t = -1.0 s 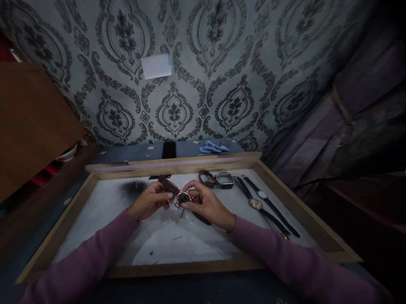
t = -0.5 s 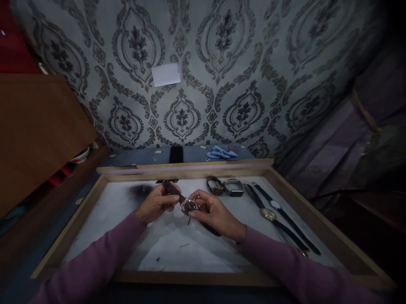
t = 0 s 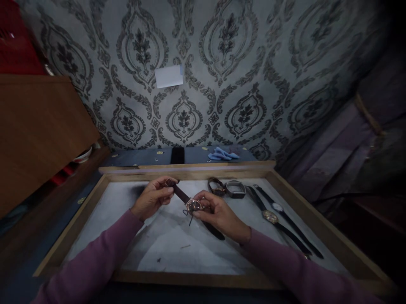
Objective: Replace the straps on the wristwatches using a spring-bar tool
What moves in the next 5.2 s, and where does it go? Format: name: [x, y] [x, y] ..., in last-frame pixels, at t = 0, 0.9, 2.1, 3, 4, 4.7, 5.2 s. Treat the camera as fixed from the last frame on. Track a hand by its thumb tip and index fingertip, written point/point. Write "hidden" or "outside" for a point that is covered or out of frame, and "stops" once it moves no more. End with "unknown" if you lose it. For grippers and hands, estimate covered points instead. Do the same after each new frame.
round rose-gold wristwatch: [193, 207] [194, 207] [191, 199] [191, 200] [190, 207] [185, 211] [180, 211]
brown leather strap with tan lining: [213, 229] [213, 231] [212, 228] [206, 203] hidden [202, 216] [201, 214]
left hand: [175, 190]/[176, 183] [174, 187]/[176, 183] [187, 204]/[190, 188] [193, 202]/[189, 205] [192, 216]/[191, 205] [192, 216]/[186, 216] [189, 226]/[184, 219]
right hand: [191, 213]/[193, 205] [193, 213]/[195, 205] [197, 202]/[193, 194] [198, 202]/[198, 202] [194, 220]/[193, 208] [194, 216]/[192, 219] [196, 198]/[196, 203]

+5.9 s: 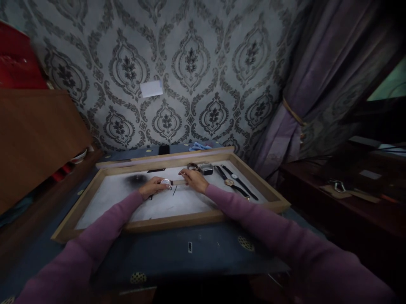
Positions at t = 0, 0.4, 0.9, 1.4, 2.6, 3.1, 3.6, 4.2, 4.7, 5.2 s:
brown leather strap with tan lining: [181, 182] [180, 184] [176, 182] [178, 183] [179, 186] [179, 186] [179, 187] [179, 188] [180, 188] [180, 192]
right hand: [181, 175]/[178, 176] [179, 176]/[176, 179] [174, 172]/[171, 178] [177, 178]/[175, 182] [177, 182]/[174, 189] [178, 183]/[174, 189] [179, 185]/[175, 189] [177, 184]/[177, 189] [178, 185]/[173, 183] [178, 188]/[174, 185]

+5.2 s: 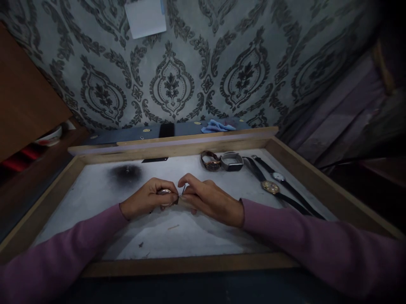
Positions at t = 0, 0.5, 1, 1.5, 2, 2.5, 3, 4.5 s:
thin metal spring-bar tool: hidden [180, 191] [180, 193] [180, 195] [181, 197] [181, 197] [182, 200] [183, 200]
left hand: [178, 198]/[174, 204] [175, 196]/[172, 203] [176, 195]/[171, 202] [174, 209]/[165, 208] [175, 211]/[166, 210] [175, 212]/[162, 210] [176, 214]/[163, 214] [178, 212]/[170, 213]
right hand: [185, 196]/[179, 190] [180, 191]/[178, 194] [179, 194]/[188, 206] [180, 194]/[193, 207] [180, 197]/[187, 211] [179, 197]/[198, 212] [183, 201]/[200, 210] [186, 201]/[200, 209]

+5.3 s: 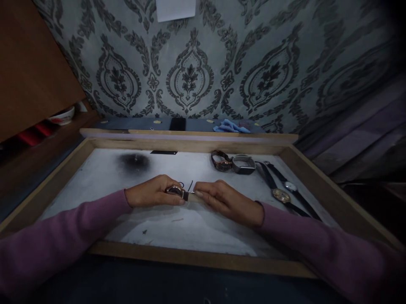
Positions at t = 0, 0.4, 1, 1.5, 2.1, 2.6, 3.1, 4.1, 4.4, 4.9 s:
round rose-gold wristwatch: [176, 192] [176, 193] [175, 190] [176, 190] [177, 188] [175, 185] [174, 187] [177, 184] [176, 166] [163, 151]
brown leather strap with tan lining: [194, 198] [195, 199] [196, 198] [197, 196] [197, 193] stops
thin metal spring-bar tool: [192, 193] [193, 195] [193, 193] [195, 190] [195, 188] [196, 184] [197, 185] [197, 176] [189, 171] [172, 177]
left hand: [187, 205]/[175, 204] [188, 206]/[177, 206] [188, 204]/[178, 204] [188, 201]/[177, 202] [187, 199]/[178, 199] [185, 196]/[173, 196] [183, 198]/[167, 195] [180, 195]/[182, 194] [181, 173]/[183, 171] [174, 156]/[173, 154]
right hand: [194, 192]/[205, 205] [199, 197]/[206, 205] [198, 196]/[203, 204] [197, 192]/[206, 201] [197, 188]/[208, 199] [196, 183]/[208, 195] [199, 187]/[209, 196] [201, 177]/[203, 187] [188, 170]/[191, 184] [170, 176]/[176, 192]

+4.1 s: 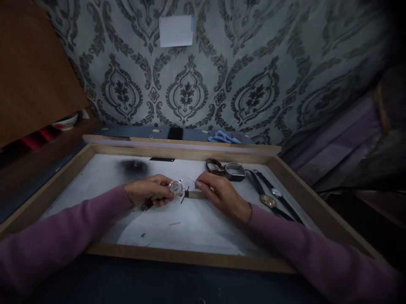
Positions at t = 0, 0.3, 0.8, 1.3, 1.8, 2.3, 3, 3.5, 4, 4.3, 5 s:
round rose-gold wristwatch: [176, 187] [175, 171] [164, 157] [166, 175] [164, 172] [171, 180] [171, 179] stops
thin metal spring-bar tool: [193, 181] [187, 176] [172, 180] [185, 180] [187, 175] hidden hidden [185, 183] stops
left hand: [178, 198]/[179, 197] [179, 178]/[181, 176] [174, 162]/[173, 160] [173, 171]/[169, 165] [175, 184]/[172, 177] [181, 179]/[177, 185] [183, 181]/[176, 186] [183, 182]/[173, 185] [180, 183]/[172, 186] stops
right hand: [197, 182]/[199, 192] [186, 175]/[188, 188] [170, 179]/[175, 194] [187, 178]/[190, 193] [189, 177]/[194, 189] [185, 181]/[192, 193] [186, 181]/[193, 194] [183, 183]/[187, 196] stops

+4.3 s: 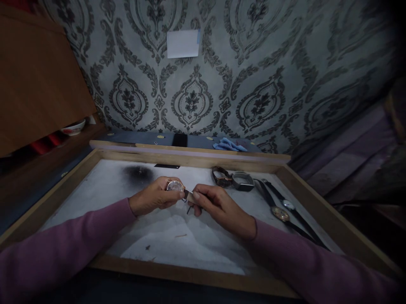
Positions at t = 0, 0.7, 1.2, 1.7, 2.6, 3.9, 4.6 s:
right hand: [190, 193]/[194, 209] [190, 193]/[197, 209] [190, 193]/[196, 210] [190, 195]/[200, 212] stops

